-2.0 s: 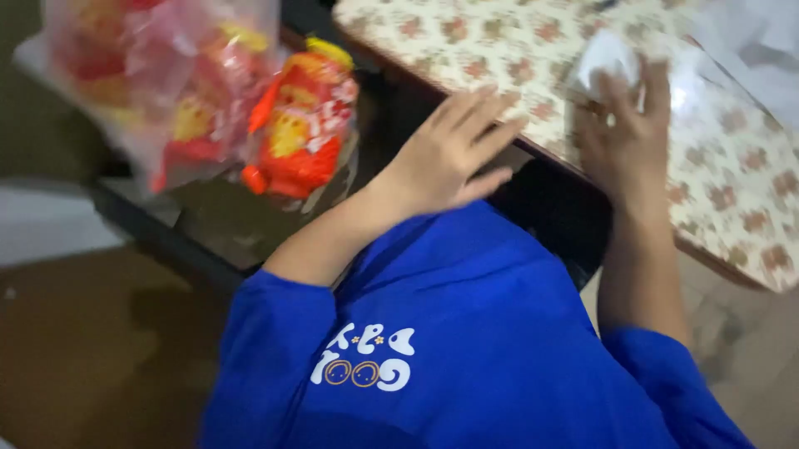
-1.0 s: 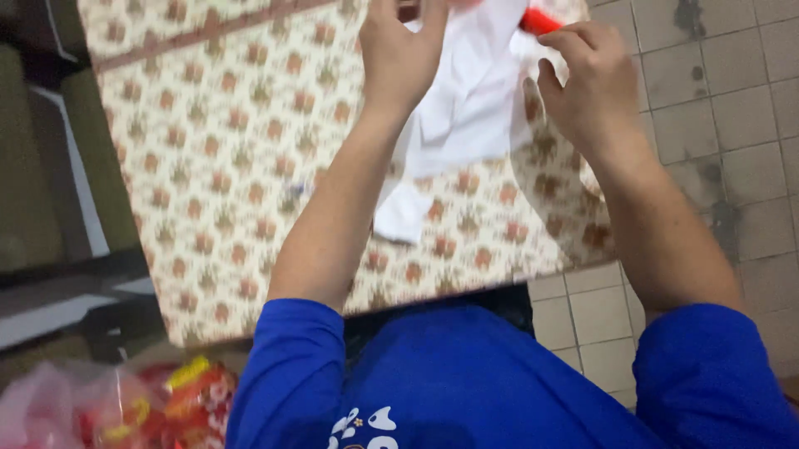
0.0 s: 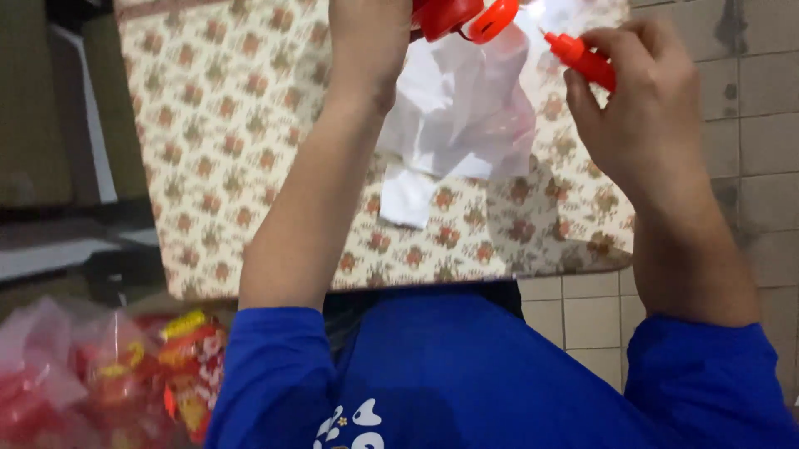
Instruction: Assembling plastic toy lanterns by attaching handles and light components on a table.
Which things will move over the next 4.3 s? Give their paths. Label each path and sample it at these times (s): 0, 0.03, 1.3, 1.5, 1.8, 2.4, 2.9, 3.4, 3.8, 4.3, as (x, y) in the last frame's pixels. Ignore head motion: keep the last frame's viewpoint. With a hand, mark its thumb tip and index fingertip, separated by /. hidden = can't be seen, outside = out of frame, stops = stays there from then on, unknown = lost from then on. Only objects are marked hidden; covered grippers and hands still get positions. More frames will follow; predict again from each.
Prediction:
red decorated toy lantern: (442, 12) (444, 13) (436, 16) (404, 45) stops
red plastic lantern handle: (592, 66) (591, 72) (547, 119) (556, 137) (572, 128) (569, 115) (561, 143) (459, 205) (438, 212) (437, 213)
red plastic lantern handle: hidden hidden (569, 99) (578, 108) (584, 110) (582, 93) (589, 103) (578, 114) stops
white paper sheets: (459, 106) (461, 108) (504, 88) stops
left hand: outside outside (496, 70)/(477, 21) (495, 106)/(499, 87) (466, 96)/(489, 87) (472, 99)/(489, 102) (458, 153)/(474, 142) (438, 173)/(451, 157) (431, 178)/(450, 160) (432, 179)/(445, 162)
right hand: (575, 66)/(588, 36) (573, 73)/(587, 43) (565, 115)/(580, 88) (550, 148)/(578, 126) (565, 133)/(586, 123) (598, 97)/(603, 78) (565, 149)/(576, 133) (466, 197)/(453, 189) (445, 209)/(430, 220) (438, 213)/(429, 209)

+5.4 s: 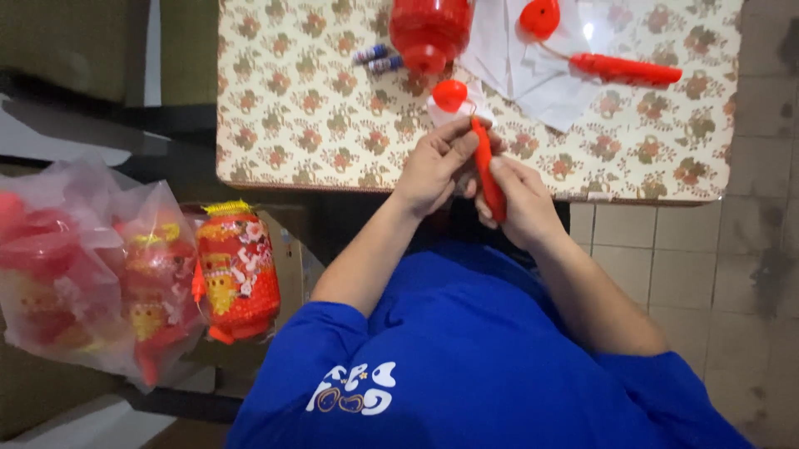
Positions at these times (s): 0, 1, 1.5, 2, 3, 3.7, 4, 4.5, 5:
red plastic lantern handle: (489, 178) (489, 184) (493, 188) (494, 188) (498, 174) (516, 149) (507, 133) (483, 100) (343, 100)
left hand: (477, 136)/(488, 121) (479, 142)/(489, 130) (483, 142)/(491, 128) (483, 140)/(492, 126) (494, 132)/(491, 121) (484, 112)/(471, 96) (477, 81)/(468, 57) (377, 67)/(372, 47) (346, 109)/(352, 81)
right hand: (494, 161)/(481, 168) (485, 170)/(483, 167) (488, 166)/(483, 167) (491, 158)/(482, 165) (486, 156)/(490, 161) (494, 131)/(501, 117) (494, 99)/(482, 93) (480, 88)/(468, 67) (354, 85)/(355, 72)

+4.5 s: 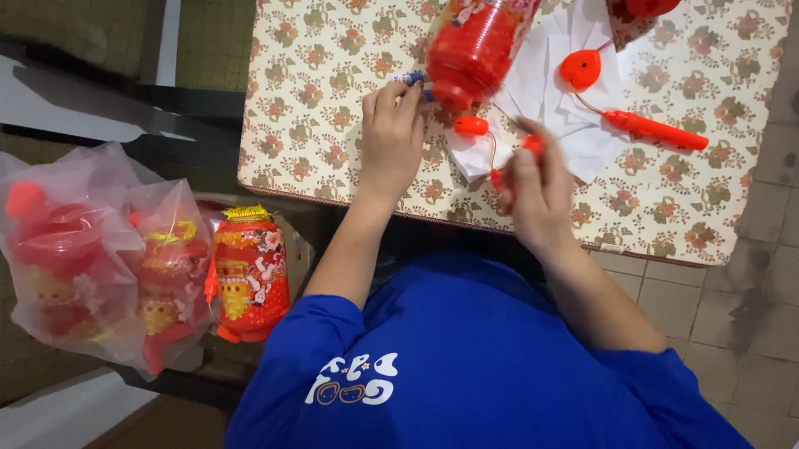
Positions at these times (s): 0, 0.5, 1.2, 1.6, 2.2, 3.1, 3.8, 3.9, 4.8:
red plastic lantern handle: (524, 162) (387, 141) (367, 150) (367, 153) (367, 149) (430, 173) (515, 213) (524, 217) (453, 231)
blue and white battery: (424, 95) (424, 95) (411, 115) (385, 138) hidden hidden hidden hidden hidden
blue and white battery: (411, 80) (411, 80) (411, 80) (411, 80) (426, 112) (447, 158) (517, 157) (529, 163) (450, 182)
left hand: (420, 107)/(419, 88) (391, 153)/(396, 121) (375, 162)/(372, 137) (379, 157)/(379, 136) (373, 156)/(370, 136) (433, 183)/(434, 160) (496, 225)/(493, 197) (492, 209)/(495, 187) (441, 197)/(445, 175)
right hand: (525, 153)/(513, 127) (401, 130)/(402, 114) (394, 121)/(387, 102) (373, 145)/(373, 127) (422, 117)/(398, 91) (474, 154)/(467, 137) (510, 230)/(520, 197) (518, 232)/(524, 200) (451, 246)/(448, 220)

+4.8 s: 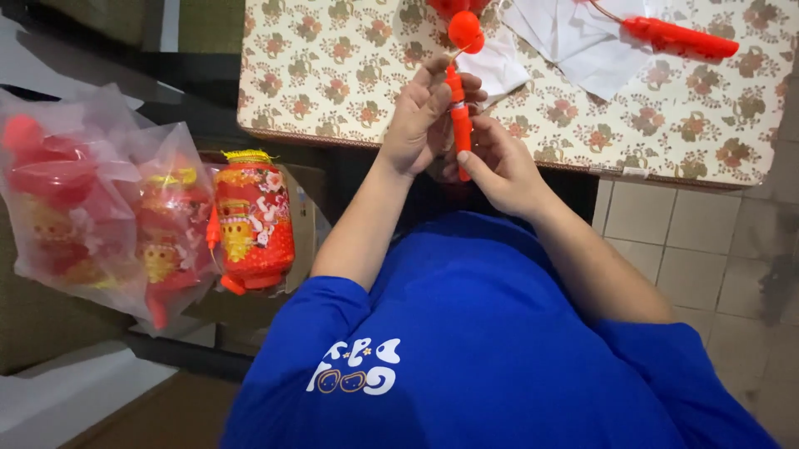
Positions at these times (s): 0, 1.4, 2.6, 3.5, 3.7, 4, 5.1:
red plastic lantern handle: (462, 135) (482, 107) (486, 107) (484, 109) (483, 115) (485, 108) (480, 109)
left hand: (448, 89)/(452, 67) (474, 89)/(483, 64) (474, 87)/(491, 63) (475, 87)/(490, 63) (475, 86)/(489, 65) (480, 92)/(490, 68) (474, 90)/(483, 67)
right hand: (461, 154)/(456, 128) (467, 124)/(474, 92) (476, 121)/(475, 115) (477, 118)/(478, 101) (487, 110)/(469, 127) (471, 125)/(481, 98) (478, 122)/(472, 105)

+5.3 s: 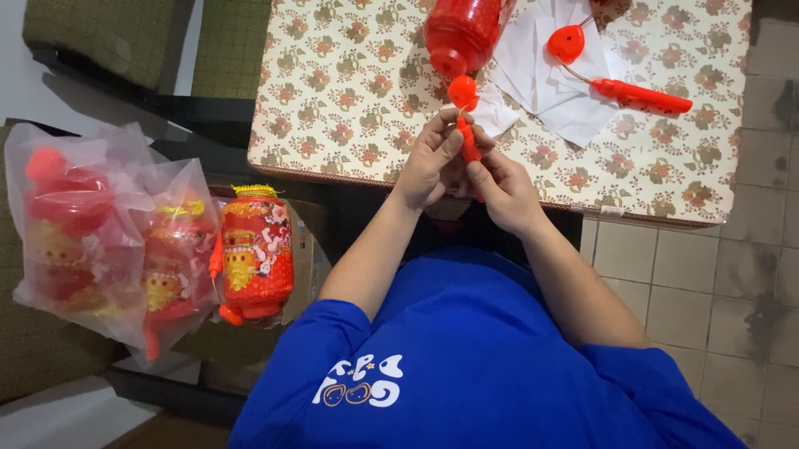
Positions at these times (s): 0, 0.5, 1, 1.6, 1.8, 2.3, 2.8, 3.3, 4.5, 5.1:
right hand: (471, 159)/(460, 162) (465, 168)/(467, 141) (458, 170)/(474, 156) (458, 172)/(466, 156) (470, 164)/(464, 159) (461, 168)/(469, 154) (460, 169)/(470, 158) (468, 164)/(458, 159) (462, 167)/(467, 152) (460, 163)/(457, 163)

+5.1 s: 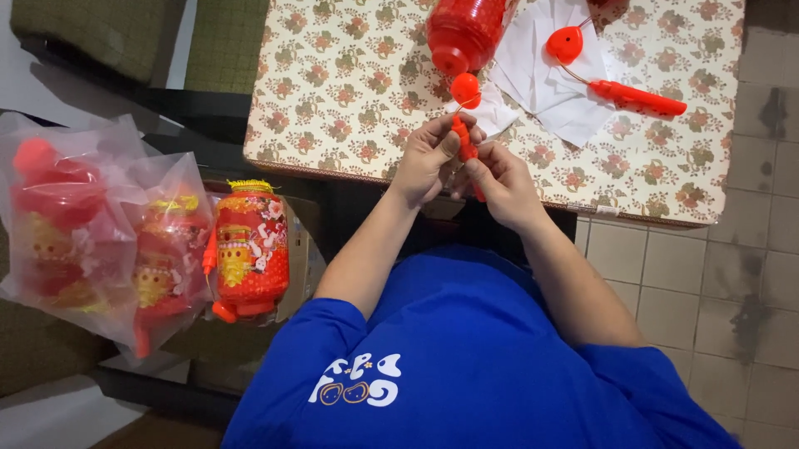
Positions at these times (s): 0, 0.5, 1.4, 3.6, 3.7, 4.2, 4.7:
red decorated toy lantern: (467, 26) (467, 26) (467, 26) (457, 47) (446, 66) (369, 148) (364, 171)
red plastic lantern handle: (469, 157) (474, 160) (479, 165) (505, 154) (522, 153) (510, 162) (499, 170)
left hand: (460, 131)/(472, 120) (464, 129)/(478, 115) (471, 132)/(484, 114) (450, 26)/(430, 0) (435, 45)/(416, 15) (381, 144)/(373, 123) (381, 167)/(366, 143)
right hand: (460, 161)/(457, 161) (469, 160)/(459, 161) (484, 157)/(464, 134) (514, 138)/(500, 141) (531, 134)/(518, 136) (510, 146)/(494, 148) (498, 155)/(484, 156)

